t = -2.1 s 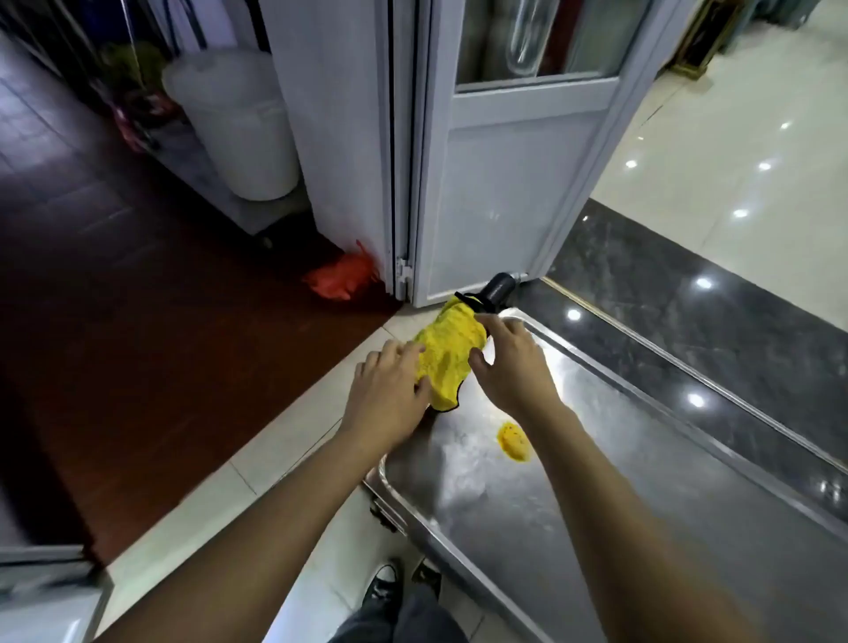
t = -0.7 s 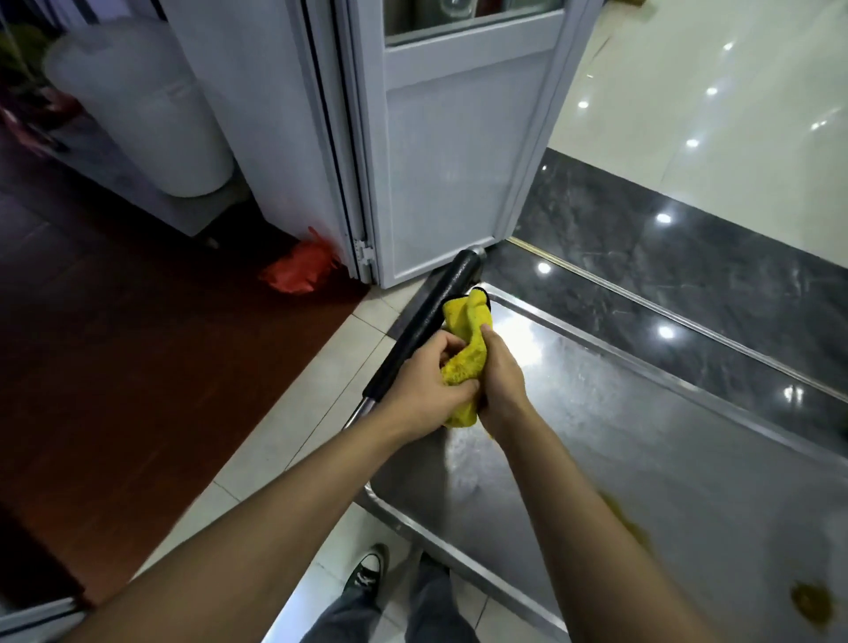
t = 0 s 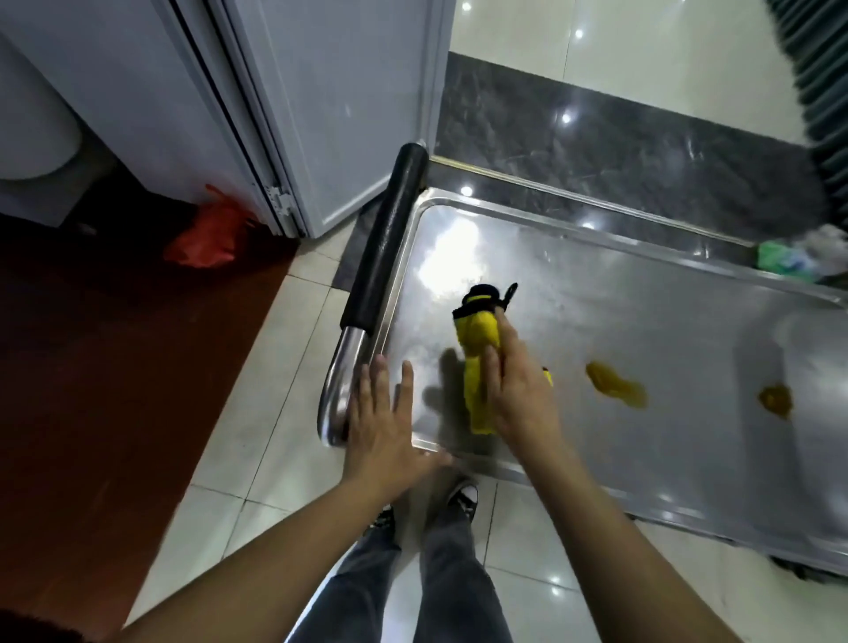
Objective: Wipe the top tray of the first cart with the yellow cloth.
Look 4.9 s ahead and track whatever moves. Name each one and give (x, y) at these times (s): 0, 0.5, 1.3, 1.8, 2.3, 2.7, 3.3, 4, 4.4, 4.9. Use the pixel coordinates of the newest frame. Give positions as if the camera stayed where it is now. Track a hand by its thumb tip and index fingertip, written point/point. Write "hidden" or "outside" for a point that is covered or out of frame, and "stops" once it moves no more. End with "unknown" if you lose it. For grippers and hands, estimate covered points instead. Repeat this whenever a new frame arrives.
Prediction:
yellow cloth with black trim: (482, 358) (458, 347) (449, 329) (460, 328) (433, 378) (530, 350) (501, 285) (470, 247) (484, 234) (513, 276)
left hand: (459, 449)/(397, 361) (454, 448)/(376, 365) (454, 453)/(369, 361) (456, 456)/(375, 364) (410, 399)/(365, 359) (424, 406)/(377, 367) (426, 406)/(382, 365) (466, 371)/(449, 334) (464, 371)/(448, 334) (466, 363)/(449, 333)
right hand: (482, 357)/(491, 318) (434, 371)/(430, 332) (426, 339)/(427, 304) (438, 333)/(438, 299) (408, 395)/(409, 355) (503, 352)/(523, 319) (476, 290)/(482, 256) (447, 251)/(447, 220) (469, 243)/(476, 212) (489, 286)/(494, 251)

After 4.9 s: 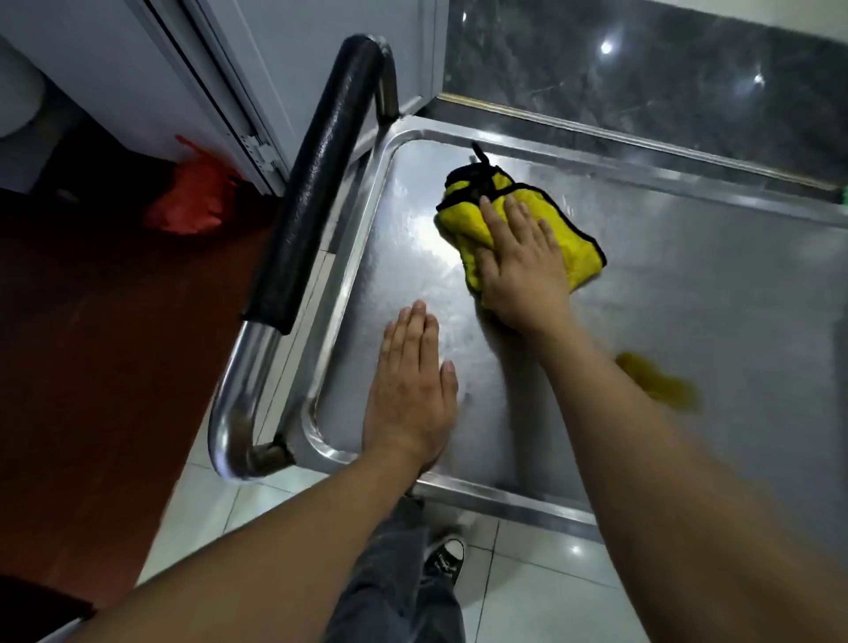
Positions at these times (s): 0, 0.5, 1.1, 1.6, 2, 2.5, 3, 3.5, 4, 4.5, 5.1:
yellow cloth with black trim: (517, 236) (514, 400) (618, 470) (598, 372) (769, 424) (706, 380) (631, 442) (660, 425) (624, 370) (625, 345) (644, 220)
left hand: (446, 359)/(426, 317) (438, 354)/(423, 306) (445, 350)/(427, 309) (524, 415)/(504, 364) (531, 416)/(508, 367) (525, 414)/(508, 368) (525, 414)/(506, 367) (539, 422)/(510, 368) (533, 419)/(509, 369) (546, 398)/(533, 347) (603, 398)/(609, 348)
right hand: (483, 250)/(490, 201) (482, 410)/(486, 354) (580, 493)/(585, 434) (561, 382)/(577, 328) (727, 406)/(786, 381) (669, 385)/(710, 342) (594, 455)/(624, 402) (607, 432)/(635, 381) (588, 388)/(598, 334) (593, 354)/(601, 301) (621, 233)/(644, 189)

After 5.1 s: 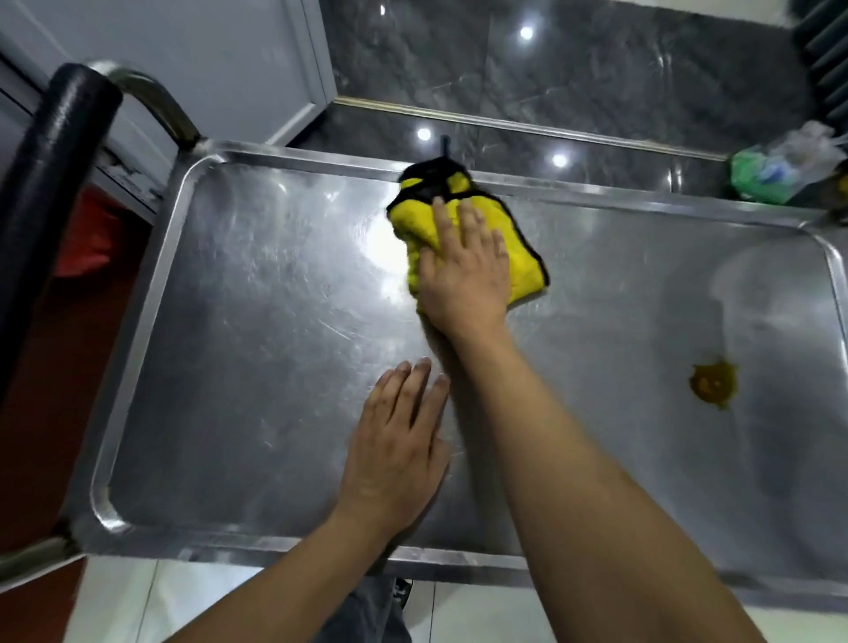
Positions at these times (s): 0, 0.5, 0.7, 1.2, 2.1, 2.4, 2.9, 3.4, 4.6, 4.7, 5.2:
yellow cloth with black trim: (464, 236) (492, 250) (565, 249) (564, 475) (685, 490) (835, 520) outside (691, 361) (678, 326) (677, 325) (663, 234)
left hand: (431, 431)/(435, 376) (433, 431)/(438, 374) (437, 421)/(438, 369) (439, 426)/(439, 373) (437, 405)/(439, 371) (449, 407)/(437, 376) (620, 483)/(610, 420) (601, 463)/(579, 406) (596, 420)/(574, 373) (601, 417)/(580, 359) (598, 410)/(582, 355)
right hand: (442, 253)/(460, 205) (458, 267)/(474, 218) (533, 265)/(547, 216) (532, 499)/(535, 437) (647, 510)/(662, 451) (785, 516)/(828, 475) (820, 452)/outside (653, 380)/(665, 331) (636, 327)/(664, 283) (633, 328)/(661, 285) (645, 242)/(665, 201)

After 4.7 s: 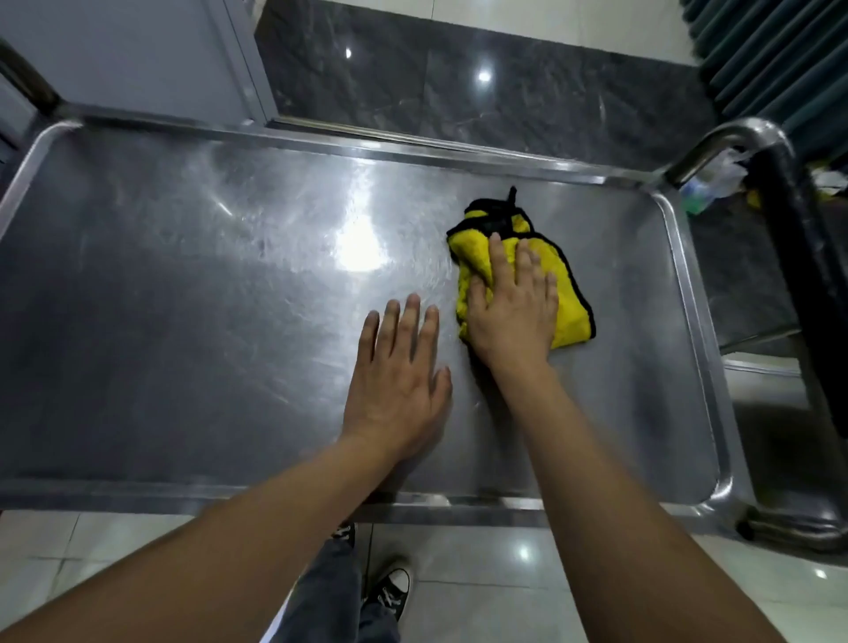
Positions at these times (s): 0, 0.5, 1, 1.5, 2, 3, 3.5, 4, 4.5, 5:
yellow cloth with black trim: (517, 276) (511, 198) (516, 202) (632, 303) (619, 263) (683, 374) (679, 436) (591, 244) (629, 238) (593, 417)
left hand: (439, 361)/(422, 308) (439, 357)/(426, 305) (448, 362)/(434, 308) (452, 359)/(434, 308) (451, 356)/(435, 306) (449, 357)/(437, 307) (502, 454)/(505, 388) (505, 472)/(517, 408) (499, 463)/(515, 402) (486, 455)/(479, 394)
right hand: (477, 280)/(502, 239) (492, 204)/(511, 168) (480, 213)/(488, 175) (586, 309)/(615, 272) (579, 259)/(609, 227) (641, 375)/(666, 332) (639, 438)/(669, 391) (555, 245)/(582, 211) (595, 239)/(619, 209) (551, 424)/(581, 375)

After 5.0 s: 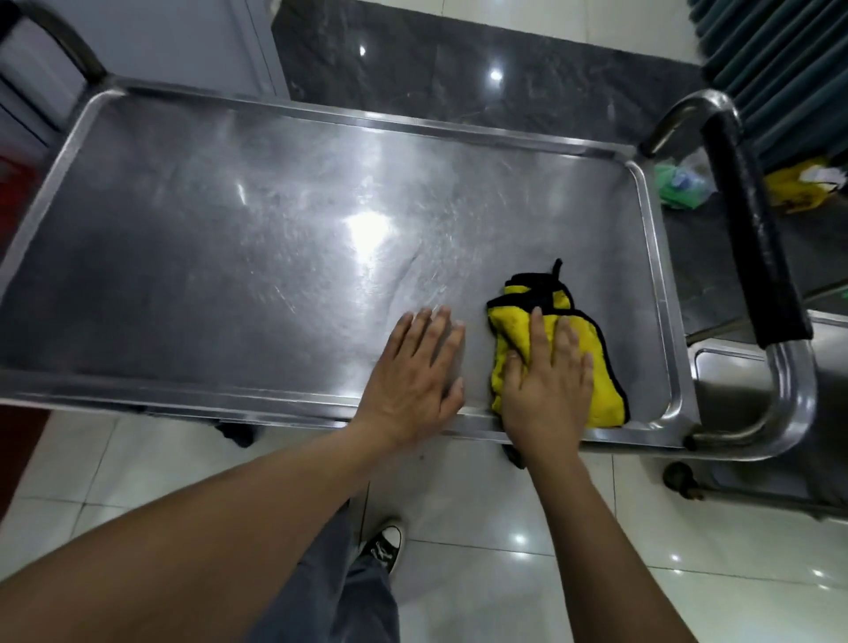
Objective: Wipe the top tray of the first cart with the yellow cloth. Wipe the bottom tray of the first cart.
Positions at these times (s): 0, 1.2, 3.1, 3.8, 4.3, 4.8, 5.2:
yellow cloth with black trim: (551, 351) (375, 249) (85, 306) (364, 377) (284, 440) (256, 443) (215, 383)
left hand: (456, 379)/(453, 330) (240, 353)/(222, 300) (127, 483)/(140, 427) (148, 493)/(129, 421) (129, 557)/(129, 500) (171, 492)/(160, 452) (182, 436)/(164, 413)
right hand: (515, 358)/(542, 316) (337, 250)/(364, 211) (57, 327)/(58, 275) (343, 381)/(364, 341) (296, 478)/(300, 436) (259, 445)/(262, 428) (196, 386)/(197, 357)

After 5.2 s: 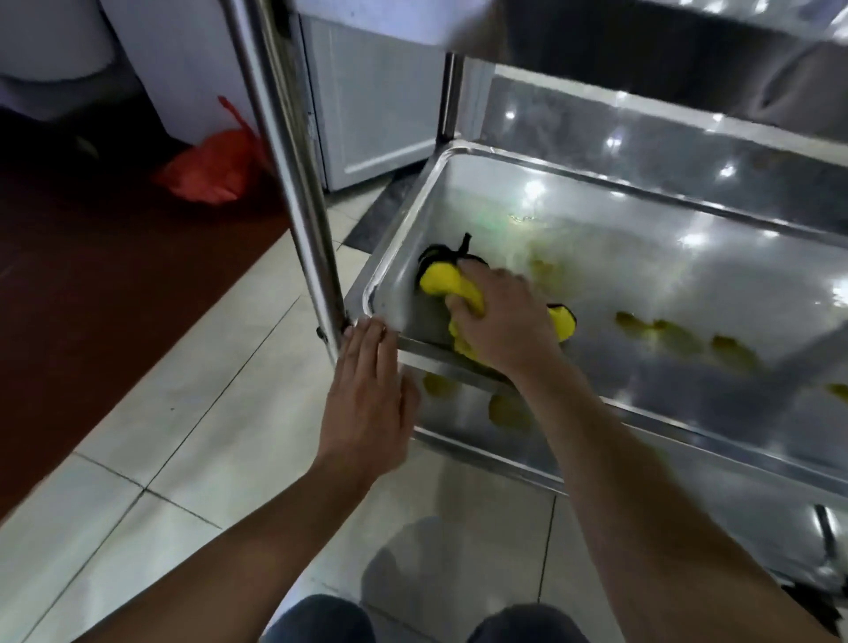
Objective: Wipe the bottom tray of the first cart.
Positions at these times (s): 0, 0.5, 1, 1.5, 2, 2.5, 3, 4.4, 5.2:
yellow cloth with black trim: (480, 302) (440, 274) (423, 288) (640, 338) (649, 337) outside (700, 344) outside (762, 387)
left hand: (405, 373)/(389, 330) (404, 376)/(382, 319) (409, 375)/(379, 315) (415, 367)/(380, 310) (553, 344)/(555, 293) (555, 351)/(550, 301) (667, 384)/(663, 333) (673, 394)/(656, 342) (445, 337)/(409, 290)
right hand: (457, 294)/(464, 256) (409, 286)/(403, 256) (398, 291)/(387, 264) (617, 323)/(631, 296) (618, 329)/(633, 297) (830, 387)/outside (671, 346)/(680, 314) outside (729, 380)/(744, 343)

